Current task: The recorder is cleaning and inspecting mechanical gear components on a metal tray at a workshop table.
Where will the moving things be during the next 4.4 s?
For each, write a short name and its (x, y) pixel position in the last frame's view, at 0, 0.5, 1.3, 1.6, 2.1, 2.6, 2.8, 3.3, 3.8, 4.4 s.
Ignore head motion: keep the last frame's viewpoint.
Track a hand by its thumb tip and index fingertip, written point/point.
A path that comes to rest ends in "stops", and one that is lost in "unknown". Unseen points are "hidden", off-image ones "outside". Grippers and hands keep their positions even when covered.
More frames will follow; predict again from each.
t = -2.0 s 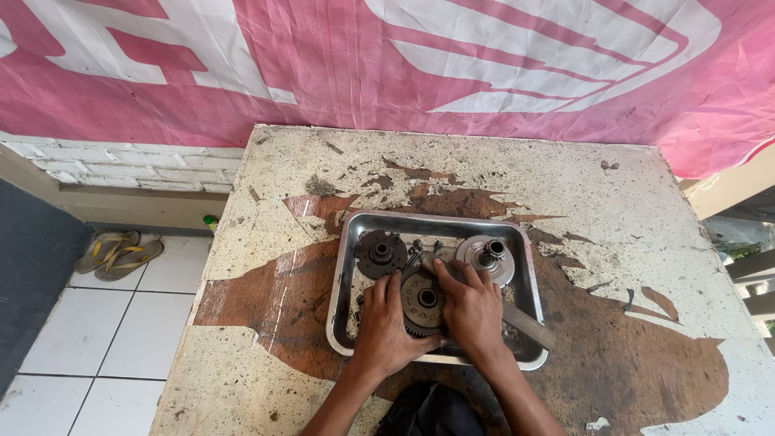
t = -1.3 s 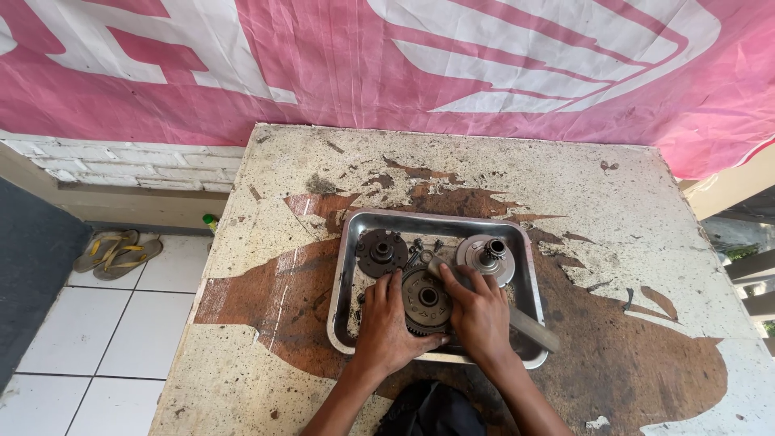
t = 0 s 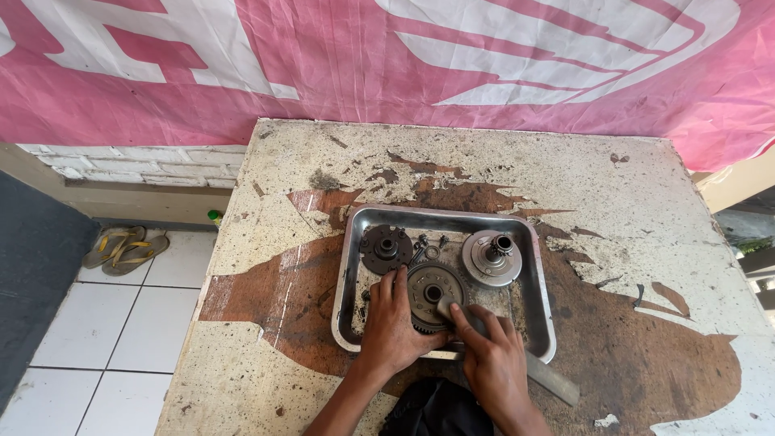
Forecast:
long wooden-handled brush: (509, 352) (502, 325) (501, 335) (504, 333) (507, 353) (505, 310) (511, 347) (508, 314) (543, 336) (512, 314)
right hand: (472, 341)/(452, 309) (460, 313)/(447, 281) (462, 323)/(447, 288) (467, 320)/(449, 291) (470, 346)/(454, 307) (463, 288)/(455, 266) (474, 332)/(459, 299) (469, 297)/(459, 268) (498, 314)/(485, 286) (481, 343)/(474, 306)

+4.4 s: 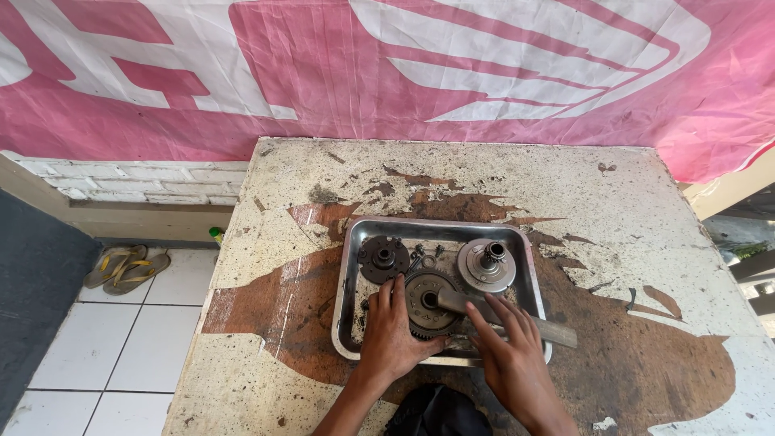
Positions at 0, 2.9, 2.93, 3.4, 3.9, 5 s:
long wooden-handled brush: (506, 317) (508, 314) (508, 314) (508, 314) (508, 314) (496, 289)

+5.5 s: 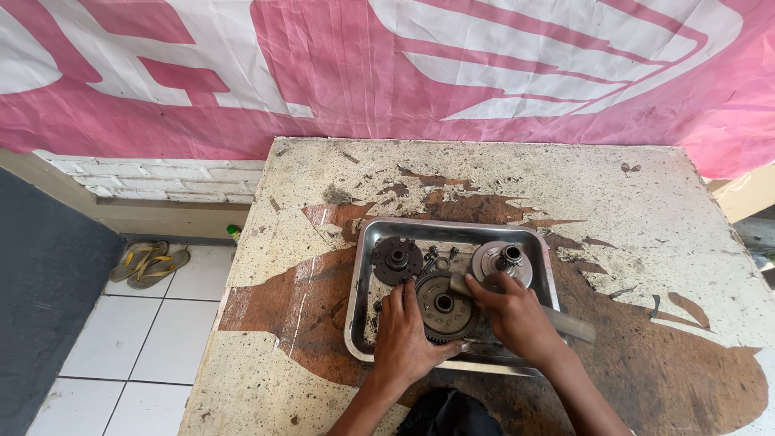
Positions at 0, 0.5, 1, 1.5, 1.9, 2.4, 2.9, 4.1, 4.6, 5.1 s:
long wooden-handled brush: (523, 308) (524, 344) (523, 332) (537, 331) (506, 305) (522, 322) (542, 339) (527, 331) (506, 315) (514, 318)
right hand: (490, 309)/(465, 281) (481, 335)/(454, 311) (494, 332)/(461, 311) (494, 322)/(466, 302) (476, 305)/(451, 272) (490, 311)/(461, 290) (495, 330)/(472, 310) (481, 319)/(463, 297) (462, 304)/(449, 283) (471, 306)/(453, 289)

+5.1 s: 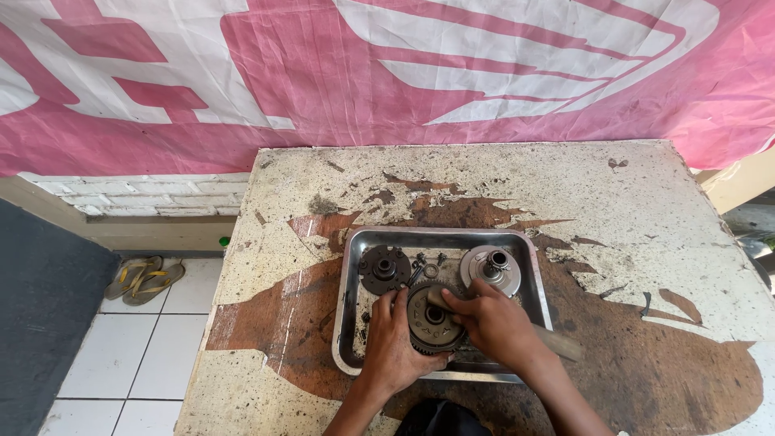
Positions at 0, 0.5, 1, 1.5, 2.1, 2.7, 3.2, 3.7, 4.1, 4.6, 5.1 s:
long wooden-handled brush: (505, 325) (534, 346) (516, 340) (500, 334) (512, 329) (517, 338) (530, 348) (527, 332) (514, 333) (514, 336) (510, 350)
right hand: (460, 315)/(442, 298) (480, 338)/(462, 319) (469, 330)/(450, 306) (456, 317)/(448, 295) (463, 317)/(457, 294) (473, 330)/(458, 309) (484, 351)/(475, 350) (485, 336)/(461, 306) (472, 322)/(455, 294) (472, 320)/(454, 299) (466, 327)/(449, 303)

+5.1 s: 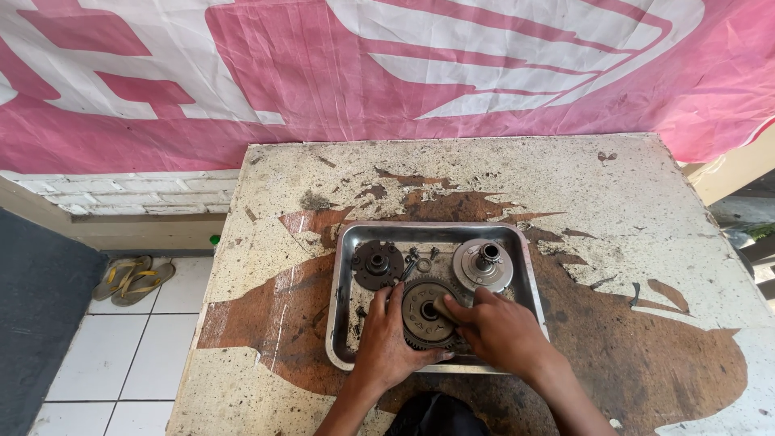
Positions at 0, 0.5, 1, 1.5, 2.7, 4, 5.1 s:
long wooden-handled brush: (503, 344) (502, 345) (501, 349) (511, 351) (498, 332) (486, 306) (513, 357)
right hand: (459, 322)/(442, 298) (457, 320)/(444, 303) (458, 328)/(444, 309) (464, 332)/(448, 312) (454, 318)/(441, 292) (440, 303)/(424, 278) (455, 330)/(454, 311)

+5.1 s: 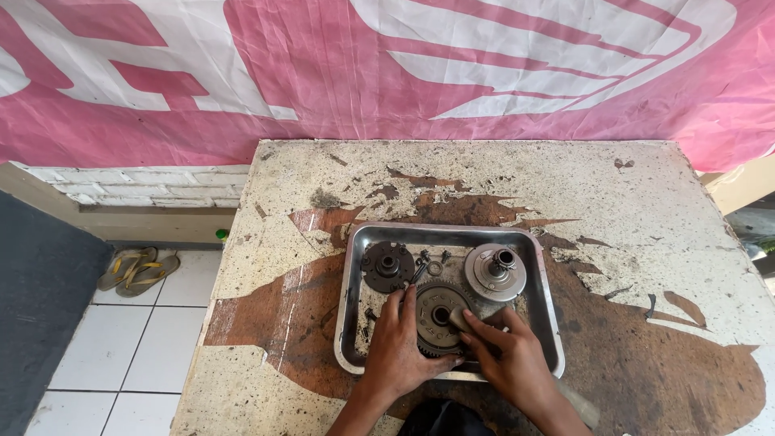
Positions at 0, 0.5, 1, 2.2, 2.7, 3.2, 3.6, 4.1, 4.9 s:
long wooden-handled brush: (524, 367) (529, 362) (506, 333) (491, 318) (511, 340) (522, 351) (507, 336) (509, 335) (501, 332)
right hand: (466, 337)/(464, 317) (470, 329)/(480, 309) (452, 308)/(456, 289) (441, 301)/(439, 277) (459, 316)/(458, 291) (469, 328)/(467, 306) (456, 316)/(457, 292) (460, 315)/(460, 292) (451, 310)/(455, 286)

